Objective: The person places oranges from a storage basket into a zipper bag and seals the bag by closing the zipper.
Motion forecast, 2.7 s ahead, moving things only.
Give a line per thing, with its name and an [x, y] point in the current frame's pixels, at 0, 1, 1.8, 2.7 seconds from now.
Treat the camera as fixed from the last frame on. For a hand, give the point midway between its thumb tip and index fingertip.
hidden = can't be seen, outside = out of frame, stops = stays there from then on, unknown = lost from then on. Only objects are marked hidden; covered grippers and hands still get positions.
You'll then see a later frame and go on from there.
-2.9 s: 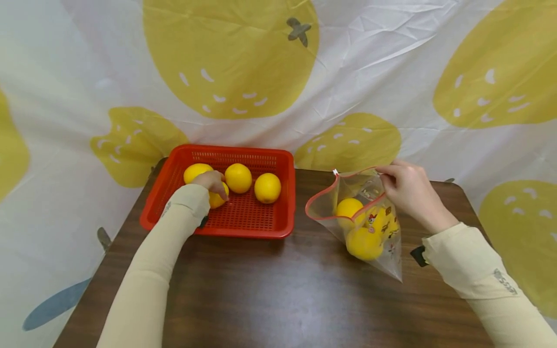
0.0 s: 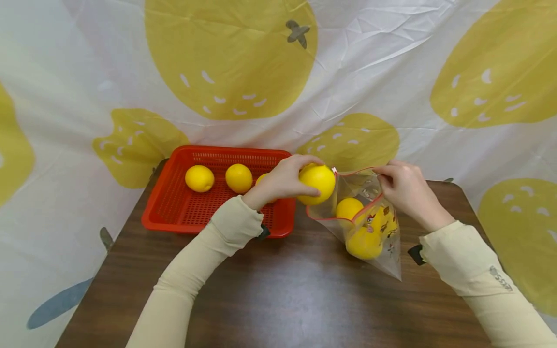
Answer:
yellow citrus fruit: [317, 184] [346, 197] [338, 226] [338, 226]
left hand: [322, 179] [351, 190] [335, 170] [286, 170]

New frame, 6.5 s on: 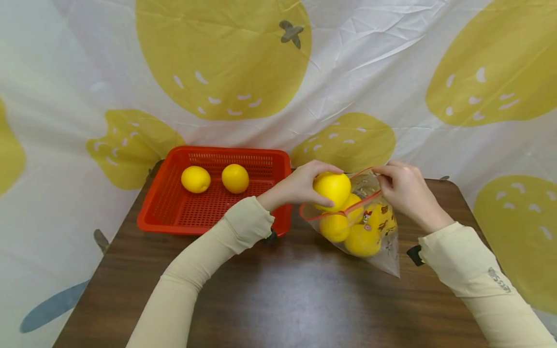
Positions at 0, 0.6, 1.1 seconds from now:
yellow citrus fruit: [332, 190] [351, 195] [350, 206]
left hand: [338, 188] [357, 192] [352, 181]

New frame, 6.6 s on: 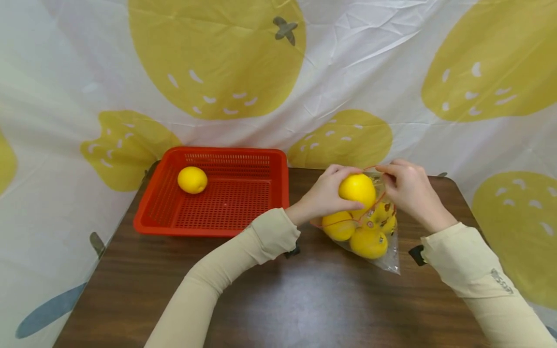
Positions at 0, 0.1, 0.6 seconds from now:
yellow citrus fruit: [357, 193] [358, 193] [341, 196]
left hand: [362, 188] [364, 187] [350, 174]

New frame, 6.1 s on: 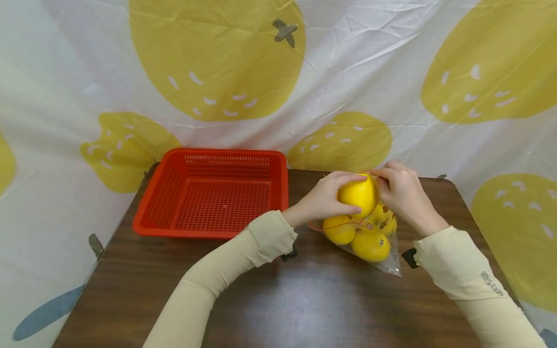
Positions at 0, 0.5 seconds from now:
left hand: [362, 193] [351, 186]

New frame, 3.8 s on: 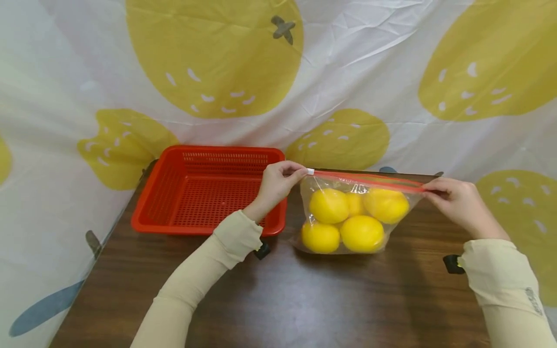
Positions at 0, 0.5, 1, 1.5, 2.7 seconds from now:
yellow citrus fruit: [362, 234] [366, 234] [359, 234] [364, 234] [344, 238]
yellow citrus fruit: [386, 205] [390, 204] [393, 204] hidden [385, 229]
left hand: [308, 172] [316, 168] [317, 169] [314, 169] [325, 151]
right hand: [417, 192] [391, 172] [318, 169] [352, 178] [422, 232]

